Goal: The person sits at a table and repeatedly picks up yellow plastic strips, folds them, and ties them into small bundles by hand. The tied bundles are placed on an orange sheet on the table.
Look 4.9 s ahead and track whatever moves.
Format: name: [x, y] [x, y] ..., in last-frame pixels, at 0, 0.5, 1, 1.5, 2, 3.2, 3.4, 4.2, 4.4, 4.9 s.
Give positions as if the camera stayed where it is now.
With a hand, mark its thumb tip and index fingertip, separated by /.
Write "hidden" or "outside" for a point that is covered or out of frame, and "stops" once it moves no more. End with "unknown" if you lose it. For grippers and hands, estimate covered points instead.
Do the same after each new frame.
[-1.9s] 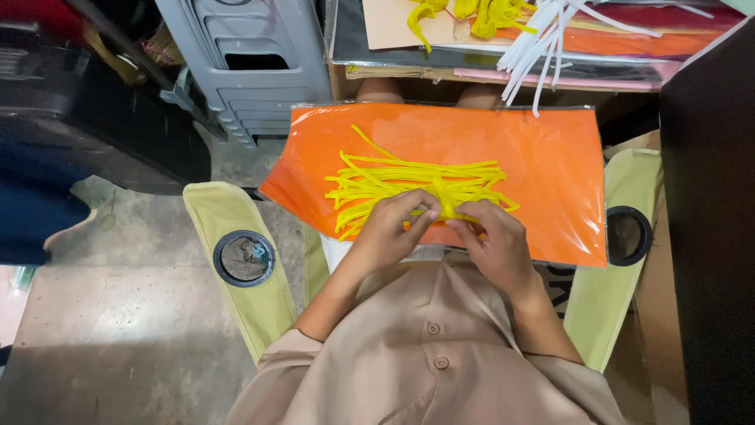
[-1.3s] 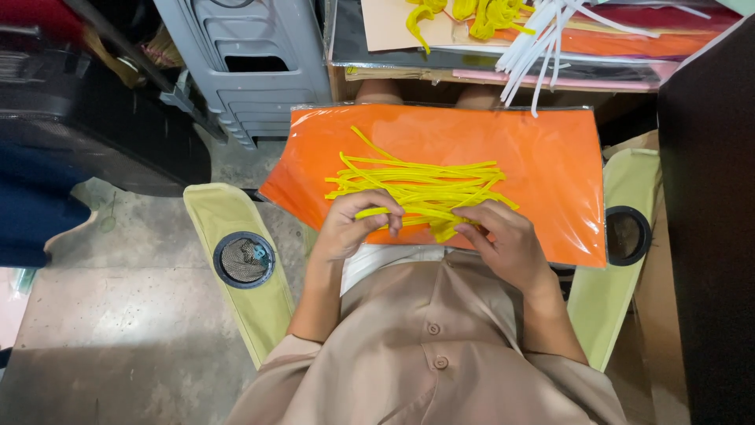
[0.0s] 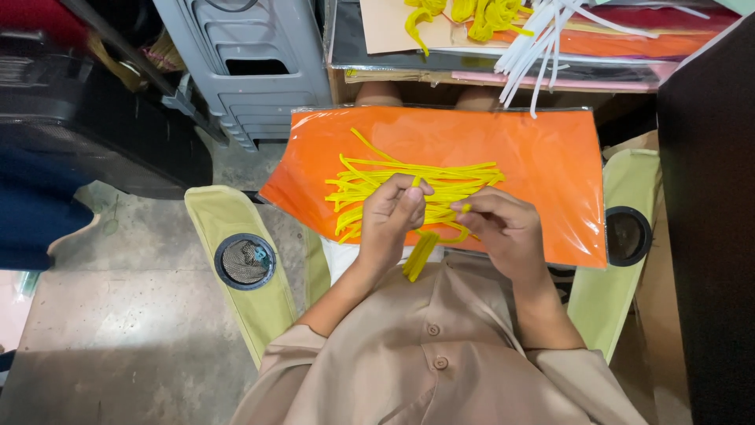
folded yellow pipe-cleaner bundle: [425, 243] [430, 229] [434, 231] [433, 239] [409, 198] [392, 204] [386, 207] [386, 207] [386, 210] [385, 202]
left hand: [415, 191]/[430, 191] [434, 195]/[449, 186] [436, 205]/[459, 188] [447, 216]/[484, 201] [372, 147]/[410, 140] [339, 166]/[371, 174] [330, 162]/[362, 173] [350, 152]/[380, 172] [349, 151]/[380, 172] [346, 130]/[384, 145]
right hand: [458, 216]/[457, 209] [441, 197]/[436, 204] [438, 205]/[435, 213] [442, 218]/[436, 216] [410, 231]/[404, 196] [427, 218]/[419, 247] [425, 226]/[409, 252] [420, 233]/[408, 259] [412, 247]/[399, 267] [400, 239]/[397, 261]

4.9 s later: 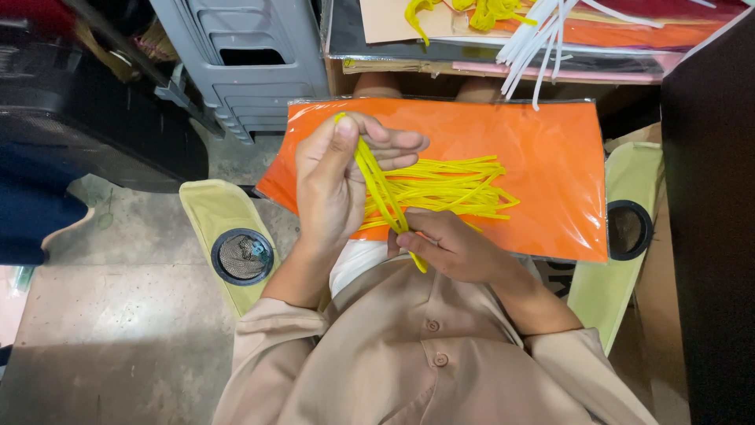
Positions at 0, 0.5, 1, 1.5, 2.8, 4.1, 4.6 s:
folded yellow pipe-cleaner bundle: [382, 195] [382, 193] [380, 195] [365, 203] [430, 180] [439, 206] [442, 237]
left hand: [342, 121]/[381, 136] [349, 120]/[388, 132] [340, 129]/[379, 140] [292, 135]/[336, 138] [437, 222]/[445, 248] [418, 215]/[423, 227] [425, 234]/[423, 249]
right hand: [398, 232]/[395, 254] [395, 223]/[390, 251] [402, 228]/[405, 258] [401, 239]/[398, 267] [414, 250]/[416, 272] [446, 204]/[449, 211] [448, 228]/[444, 240]

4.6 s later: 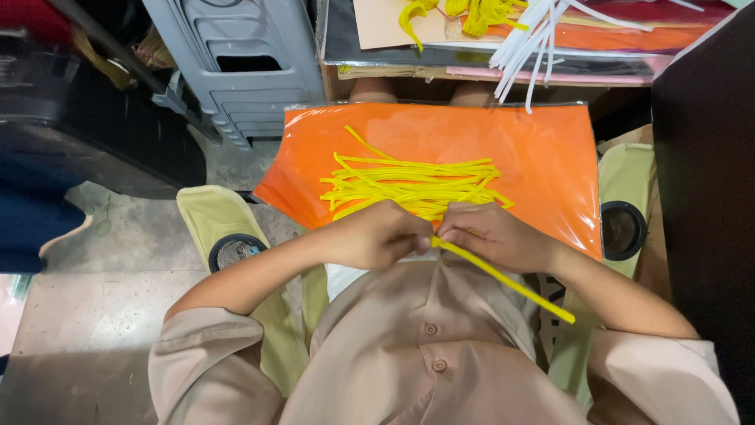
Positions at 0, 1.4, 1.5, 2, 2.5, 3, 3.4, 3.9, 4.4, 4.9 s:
folded yellow pipe-cleaner bundle: [439, 242] [440, 220] [444, 215] [443, 198] [439, 213] [432, 199] [418, 201] [424, 191] [432, 199] [419, 215]
left hand: [422, 239]/[421, 254] [423, 223]/[431, 238] [424, 220]/[428, 230] [415, 208]/[411, 212] [426, 216]/[431, 229] [420, 209]/[419, 221] [414, 211]/[421, 209] [424, 207]/[429, 194] [433, 217]/[437, 215] [425, 207]/[438, 209]
right hand: [444, 233]/[441, 244] [444, 221]/[447, 219] [446, 214]/[448, 215] [448, 204]/[444, 210] [440, 212]/[440, 211] [441, 198]/[442, 206] [443, 187]/[443, 177] [430, 212]/[435, 223] [433, 219]/[422, 243] [422, 231]/[419, 252]

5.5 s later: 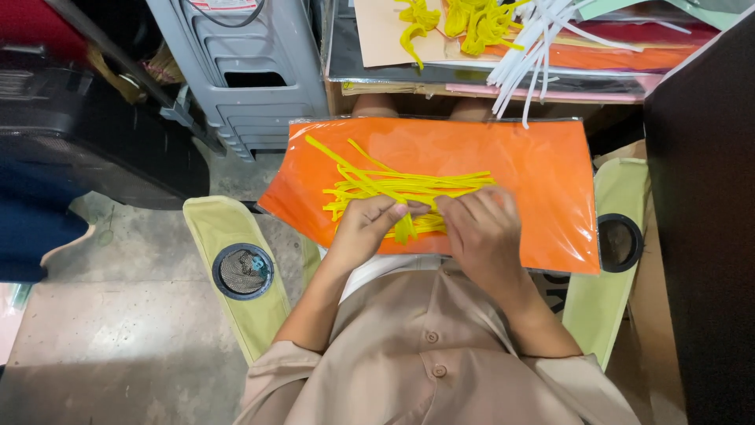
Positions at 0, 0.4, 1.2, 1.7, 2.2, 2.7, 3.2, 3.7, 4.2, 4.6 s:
folded yellow pipe-cleaner bundle: [405, 220] [411, 217] [412, 219] [408, 220] [409, 222] [414, 230] [421, 220] [425, 211] [397, 242] [390, 244]
left hand: [410, 204]/[417, 221] [417, 193]/[418, 219] [420, 215]/[448, 211] [412, 201]/[441, 207] [406, 201]/[443, 198] [410, 222]/[421, 187] [408, 222]/[421, 222] [430, 217]/[444, 229] [425, 236]/[451, 184] [430, 247]/[434, 176]
right hand: [445, 207]/[444, 208] [422, 220]/[410, 222] [422, 228]/[405, 257] [409, 237]/[406, 260] [412, 240]/[406, 254] [418, 249]/[413, 264] [421, 237]/[418, 256] [418, 221]/[412, 242] [420, 248]/[435, 275] [420, 253]/[427, 275]

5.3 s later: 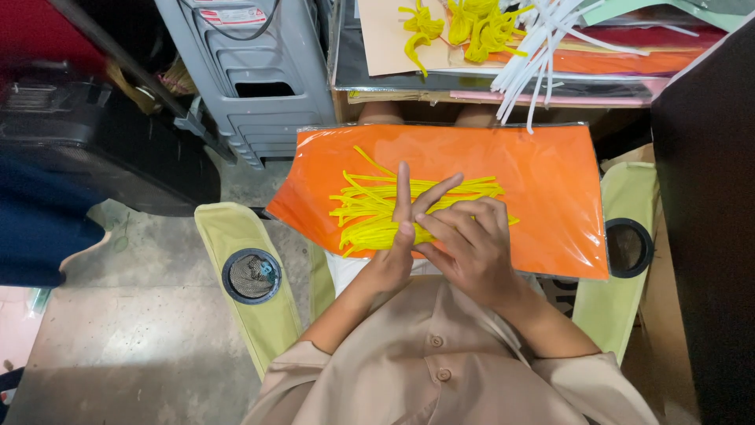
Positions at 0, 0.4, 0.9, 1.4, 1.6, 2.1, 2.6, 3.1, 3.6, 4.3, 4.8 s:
folded yellow pipe-cleaner bundle: [380, 236] [382, 238] [402, 226] [402, 224] [403, 228] [419, 236] [445, 225] [441, 225] [446, 240] [436, 230] [433, 226]
left hand: [400, 224]/[401, 161] [405, 231]/[414, 167] [435, 239]/[454, 207] [438, 228]/[462, 206] [440, 233]/[461, 205] [432, 243]/[448, 244] [425, 230]/[437, 236] [423, 223]/[428, 234] [437, 254]/[438, 263] [435, 229]/[441, 241] [430, 225]/[438, 233]
right hand: [417, 243]/[418, 216] [419, 242]/[420, 233] [434, 232]/[436, 231] [440, 225]/[438, 227] [440, 227]/[440, 230] [443, 243]/[451, 241] [516, 233]/[517, 207] [480, 215]/[467, 217] [460, 210]/[455, 214] [443, 230]/[444, 232] [454, 226]/[453, 219]

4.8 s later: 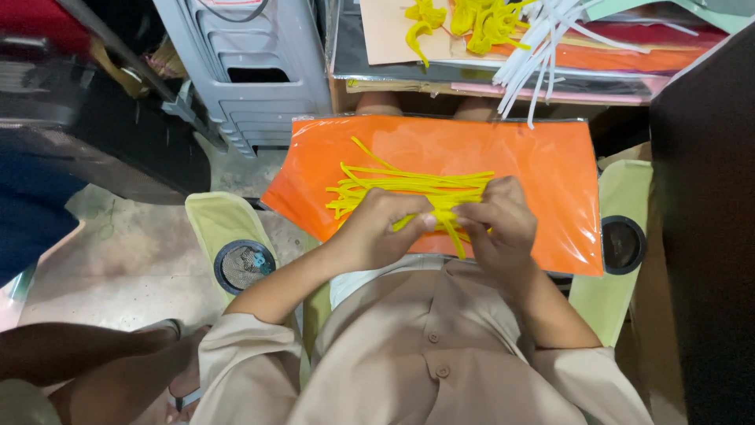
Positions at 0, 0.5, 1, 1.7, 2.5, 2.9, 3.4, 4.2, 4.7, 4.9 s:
folded yellow pipe-cleaner bundle: [434, 218] [435, 226] [445, 202] [439, 229] [443, 227] [452, 224] [429, 229] [427, 208] [438, 233] [430, 238]
left hand: [431, 218]/[439, 226] [441, 228]/[448, 247] [418, 210]/[430, 203] [437, 231]/[446, 247] [443, 233]/[443, 244] [435, 231]/[439, 237] [430, 240]/[441, 249] [420, 209]/[423, 183] [439, 246]/[429, 249] [435, 242]/[437, 242]
right hand: [457, 219]/[455, 212] [441, 220]/[440, 224] [447, 203]/[442, 229] [449, 239]/[449, 231] [457, 234]/[458, 217] [456, 224]/[458, 225] [451, 237]/[450, 238] [430, 233]/[434, 249] [446, 228]/[447, 216] [444, 230]/[443, 224]

